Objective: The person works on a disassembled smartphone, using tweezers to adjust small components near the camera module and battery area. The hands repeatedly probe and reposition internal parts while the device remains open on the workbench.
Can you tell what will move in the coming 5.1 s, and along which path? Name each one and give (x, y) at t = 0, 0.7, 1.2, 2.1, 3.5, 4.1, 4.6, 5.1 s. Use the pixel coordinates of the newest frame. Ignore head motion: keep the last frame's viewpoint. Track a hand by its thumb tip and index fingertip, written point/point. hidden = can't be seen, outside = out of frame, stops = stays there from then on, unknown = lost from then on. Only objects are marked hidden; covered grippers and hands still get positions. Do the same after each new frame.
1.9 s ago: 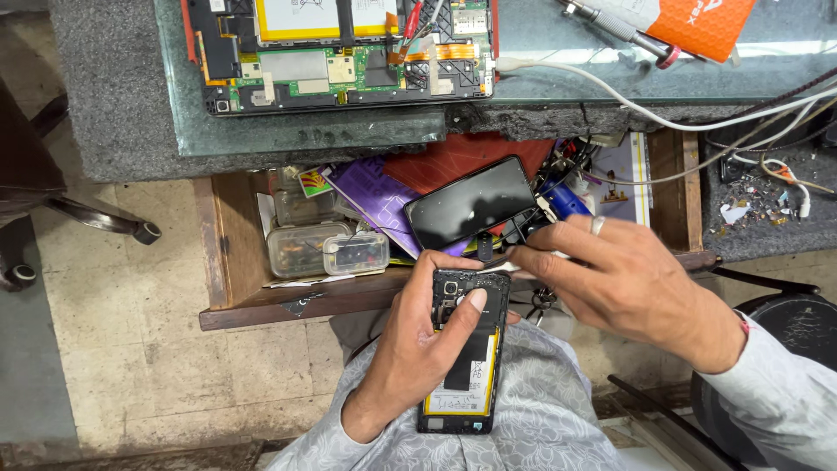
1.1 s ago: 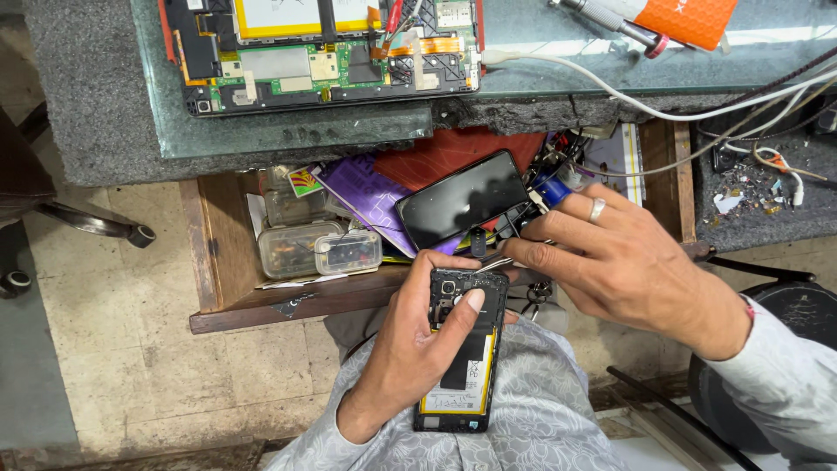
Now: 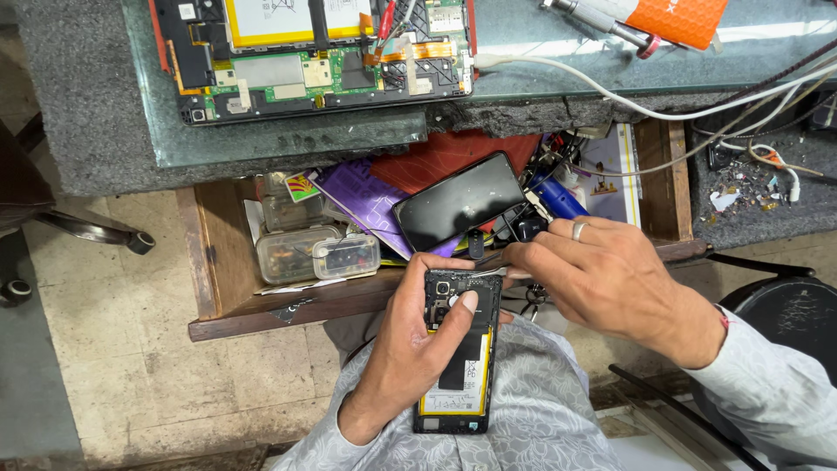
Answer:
black smartphone with exposed battery: (458, 352) (451, 334) (450, 241) (465, 180) (475, 183) (475, 183) (473, 190) (468, 188)
metal tweezers: (502, 271) (493, 255) (512, 132) (525, 94) (536, 97) (526, 97) (529, 86) (525, 95)
left hand: (473, 299)/(468, 273) (463, 279)/(458, 252) (463, 180)/(456, 147) (486, 120)/(476, 88) (504, 119)/(489, 102) (499, 124)/(487, 104) (499, 133)/(486, 111) (495, 128)/(486, 109)
right hand: (526, 278)/(515, 258) (537, 268)/(504, 240) (548, 147)/(515, 105) (545, 112)/(528, 63) (578, 116)/(545, 62) (572, 115)/(536, 67) (577, 107)/(542, 62) (551, 120)/(537, 79)

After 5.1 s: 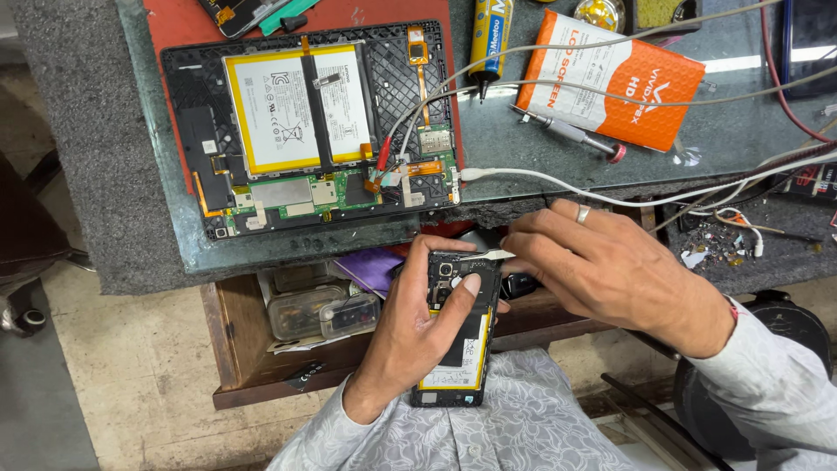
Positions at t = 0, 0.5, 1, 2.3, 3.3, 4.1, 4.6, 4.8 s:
black smartphone with exposed battery: (456, 330) (457, 331) (459, 333) (463, 337) (460, 335) (465, 337) (500, 336) (481, 342)
metal tweezers: (502, 254) (502, 253) (501, 258) (500, 254) (494, 250) (504, 234) (560, 227) (540, 230)
left hand: (478, 280)/(471, 256) (478, 284)/(469, 259) (481, 286)/(472, 260) (484, 289)/(474, 263) (479, 288)/(470, 263) (482, 285)/(474, 265) (509, 286)/(496, 263) (491, 291)/(480, 265)
right hand: (524, 274)/(512, 245) (534, 277)/(507, 240) (542, 272)/(514, 241) (532, 264)/(507, 240) (529, 263)/(499, 235) (523, 247)/(506, 226) (580, 226)/(564, 226) (563, 235)/(546, 229)

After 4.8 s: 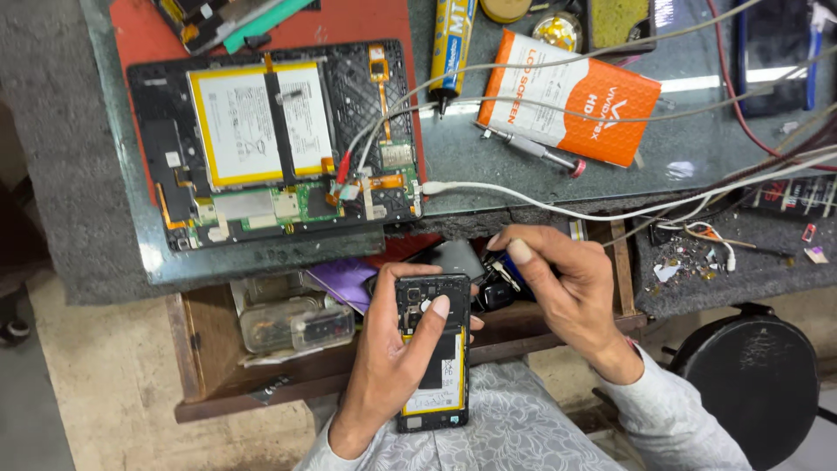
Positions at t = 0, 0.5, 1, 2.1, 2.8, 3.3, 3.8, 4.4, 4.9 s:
black smartphone with exposed battery: (434, 353) (418, 337) (425, 352) (413, 352) (409, 349) stops
metal tweezers: (496, 241) hidden hidden (487, 295) (463, 279) (462, 281) (462, 282) (476, 270) (483, 274)
left hand: (445, 301)/(437, 275) (431, 289)/(429, 267) (438, 297)/(440, 274) (429, 303)/(444, 273) (427, 297)/(448, 271) stops
right hand: (517, 245)/(502, 240) (727, 314)/(734, 291) (629, 312)/(637, 252) (495, 315)/(487, 278) (492, 310)/(473, 272) (491, 309)/(473, 272) (495, 304)/(471, 266) (514, 281)/(481, 246) (518, 276)/(491, 254)

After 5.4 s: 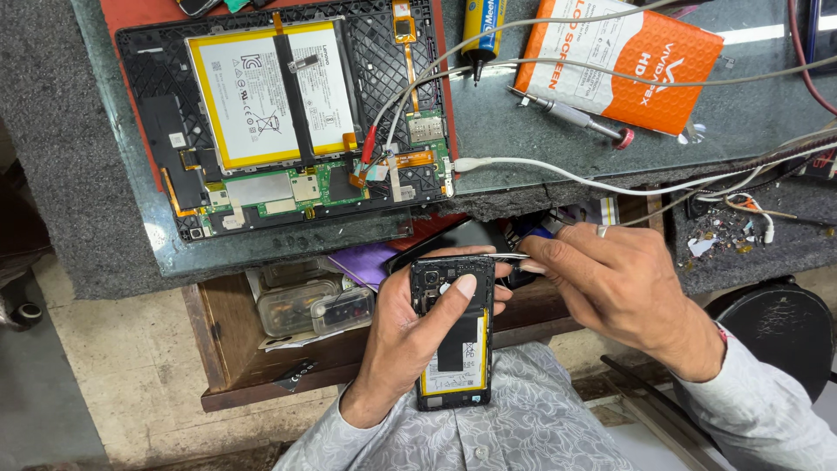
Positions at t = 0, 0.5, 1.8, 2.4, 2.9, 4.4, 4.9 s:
metal tweezers: (519, 256) (518, 259) (557, 222) hidden hidden (514, 294) (508, 275)
left hand: (468, 280)/(488, 255) (468, 283)/(486, 258) (461, 285)/(479, 258) (467, 281)/(484, 255) (477, 277)/(495, 252) (453, 281)/(471, 256) (454, 281)/(471, 255)
right hand: (556, 270)/(527, 241) (549, 274)/(524, 244) (566, 243)/(553, 215) (705, 240)/(683, 236) (775, 304)/(793, 289) (515, 309)/(509, 275) (531, 299)/(523, 267)

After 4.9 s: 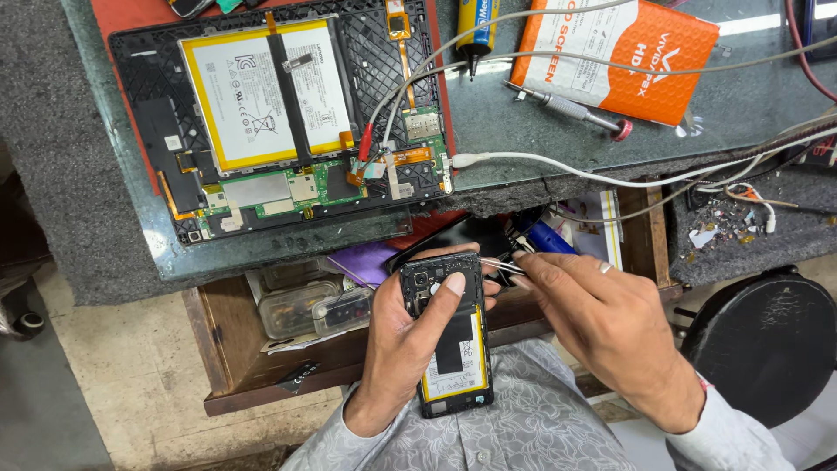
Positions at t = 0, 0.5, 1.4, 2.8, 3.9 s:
right hand: (534, 292)/(525, 260) (531, 273)/(522, 247) (526, 281)/(527, 255) (529, 278)/(520, 242) (544, 268)/(520, 237)

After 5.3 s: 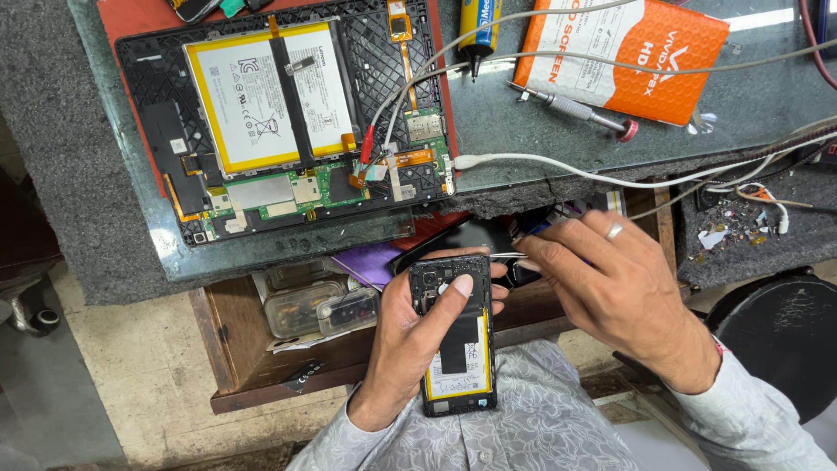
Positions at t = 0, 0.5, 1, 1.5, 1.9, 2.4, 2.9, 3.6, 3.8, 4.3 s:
right hand: (549, 269)/(524, 238) (536, 280)/(523, 250) (538, 277)/(518, 242) (549, 275)/(523, 243) (537, 274)/(521, 241) (543, 277)/(518, 240) (541, 286)/(523, 257) (533, 277)/(521, 249) (539, 276)/(516, 246) (532, 285)/(524, 256)

